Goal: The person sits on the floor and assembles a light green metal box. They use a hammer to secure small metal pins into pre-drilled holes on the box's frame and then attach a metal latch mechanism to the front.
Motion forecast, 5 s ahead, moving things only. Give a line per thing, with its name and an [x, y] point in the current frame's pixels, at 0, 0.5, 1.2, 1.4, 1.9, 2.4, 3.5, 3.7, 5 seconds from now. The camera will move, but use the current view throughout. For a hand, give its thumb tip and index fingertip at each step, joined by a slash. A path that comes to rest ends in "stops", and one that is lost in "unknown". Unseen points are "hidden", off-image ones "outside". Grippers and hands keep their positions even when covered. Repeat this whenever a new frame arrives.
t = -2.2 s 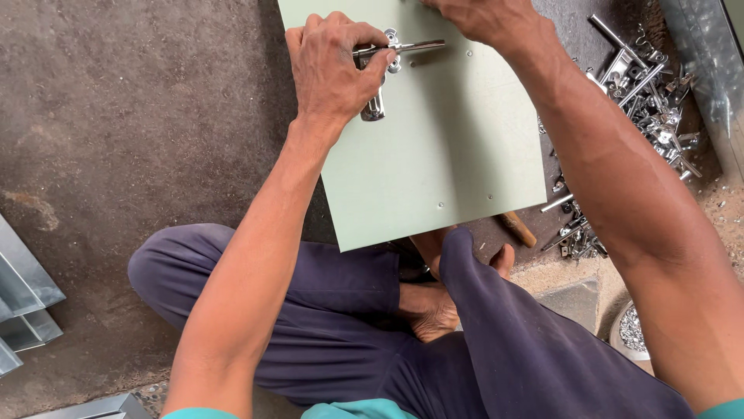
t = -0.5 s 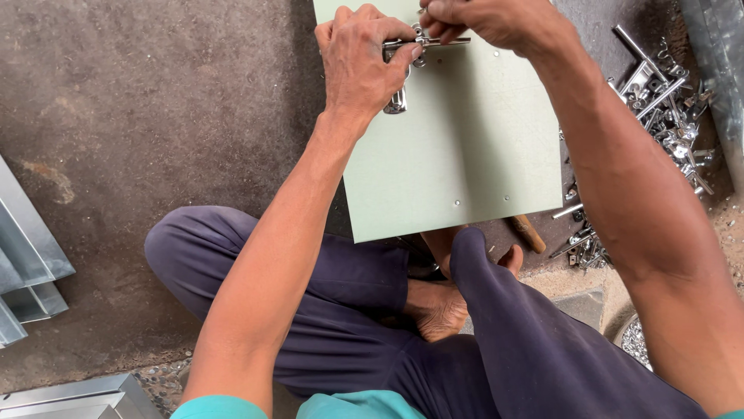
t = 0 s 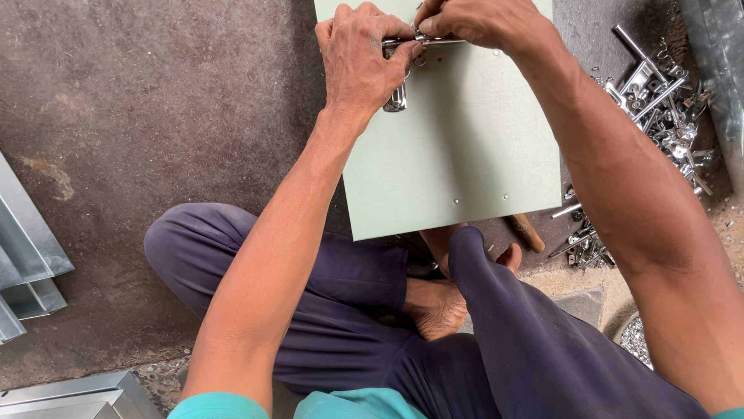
light green metal box panel: [442, 119] [442, 119] [442, 119] [442, 119] [442, 119] [442, 119] [580, 10] [561, 0] outside
left hand: [422, 46]/[413, 38] [418, 45]/[411, 39] [419, 46]/[412, 38] [419, 47]/[416, 30] [404, 47]/[406, 33] [404, 43]/[405, 31] [708, 147]/outside [500, 146]/[583, 103] outside
right hand: [426, 34]/[423, 26] [420, 29]/[428, 18] [420, 35]/[433, 21] [423, 27]/[437, 19] [434, 5]/[438, 16] [415, 47]/[416, 59] outside [654, 65]/[598, 55] [366, 137]/[410, 59]

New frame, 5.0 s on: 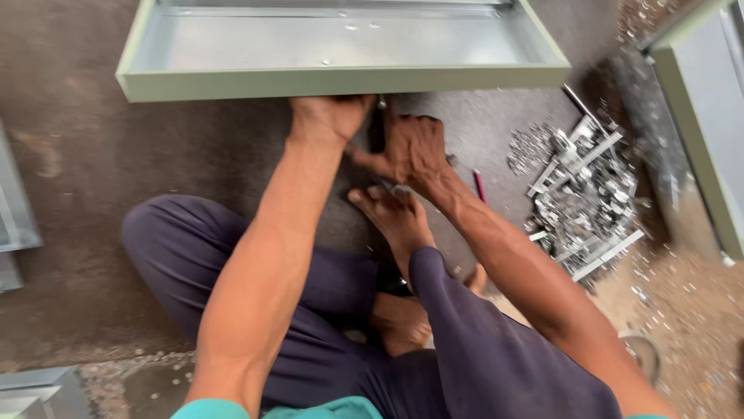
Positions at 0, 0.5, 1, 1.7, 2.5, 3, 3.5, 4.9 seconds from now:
light green metal box panel: [339, 44] [331, 80] [350, 126] [344, 127] [350, 93] [390, 92] [397, 93] [400, 55]
wooden-handled hammer: hidden [457, 199] [501, 245] [437, 129] [508, 91] [534, 76] [531, 78] [452, 116]
left hand: [308, 35]/[343, 21] [320, 105]/[337, 93] [382, 166]/[376, 157] [337, 142]/[353, 134] [346, 139]/[363, 133] [360, 133]/[382, 126] [378, 170]/[387, 152] [370, 145]/[420, 98]
right hand: [359, 158]/[400, 101] [443, 186]/[463, 167] [512, 288]/[512, 276] [418, 177]/[426, 181] [471, 170]/[489, 173] [481, 147]/[499, 142] [483, 144]/[505, 139] [456, 181]/[454, 186]

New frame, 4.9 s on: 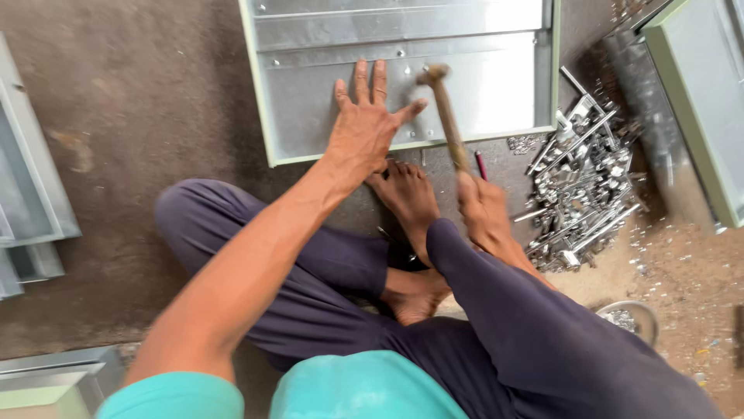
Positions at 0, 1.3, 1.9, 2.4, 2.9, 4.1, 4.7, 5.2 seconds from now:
light green metal box panel: [401, 68] outside [83, 403] outside [26, 397] hidden hidden hidden
wooden-handled hammer: [449, 126] [425, 173] stops
gray metal block: hidden outside outside outside outside [389, 61] [383, 150] hidden
light green metal box panel: [702, 105] [702, 105] [702, 105] [702, 105] [702, 105] outside [376, 61] [370, 95]
left hand: [371, 152]/[420, 108] outside outside outside outside [378, 109]/[380, 35] [302, 130]/[301, 112] [309, 154]/[293, 123]
right hand: [454, 187]/[451, 191] [165, 259]/[166, 231] [52, 346]/[9, 347] [81, 336]/[74, 334] [60, 296]/[45, 294] [412, 158]/[415, 150] [450, 76]/[453, 76] [491, 163]/[484, 167]

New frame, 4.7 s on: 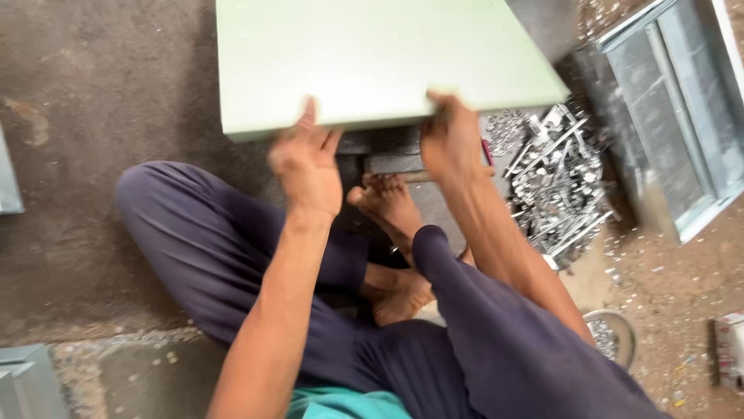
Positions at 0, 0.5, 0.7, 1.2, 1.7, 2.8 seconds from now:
wooden-handled hammer: [418, 177] [418, 177] [488, 179] [525, 255] [479, 255] [506, 284]
light green metal box panel: [378, 61] [374, 94] [378, 104] [357, 121] stops
left hand: [310, 119]/[307, 105] [312, 148]/[298, 119] [312, 150]/[307, 131] [494, 228]/[494, 219] [495, 246]/[513, 249] [485, 220]/[486, 213]
right hand: [446, 77]/[448, 78] [483, 163]/[476, 168] [471, 207]/[469, 176] [537, 255]/[547, 248] [510, 265]/[516, 263] [514, 309]/[511, 313]

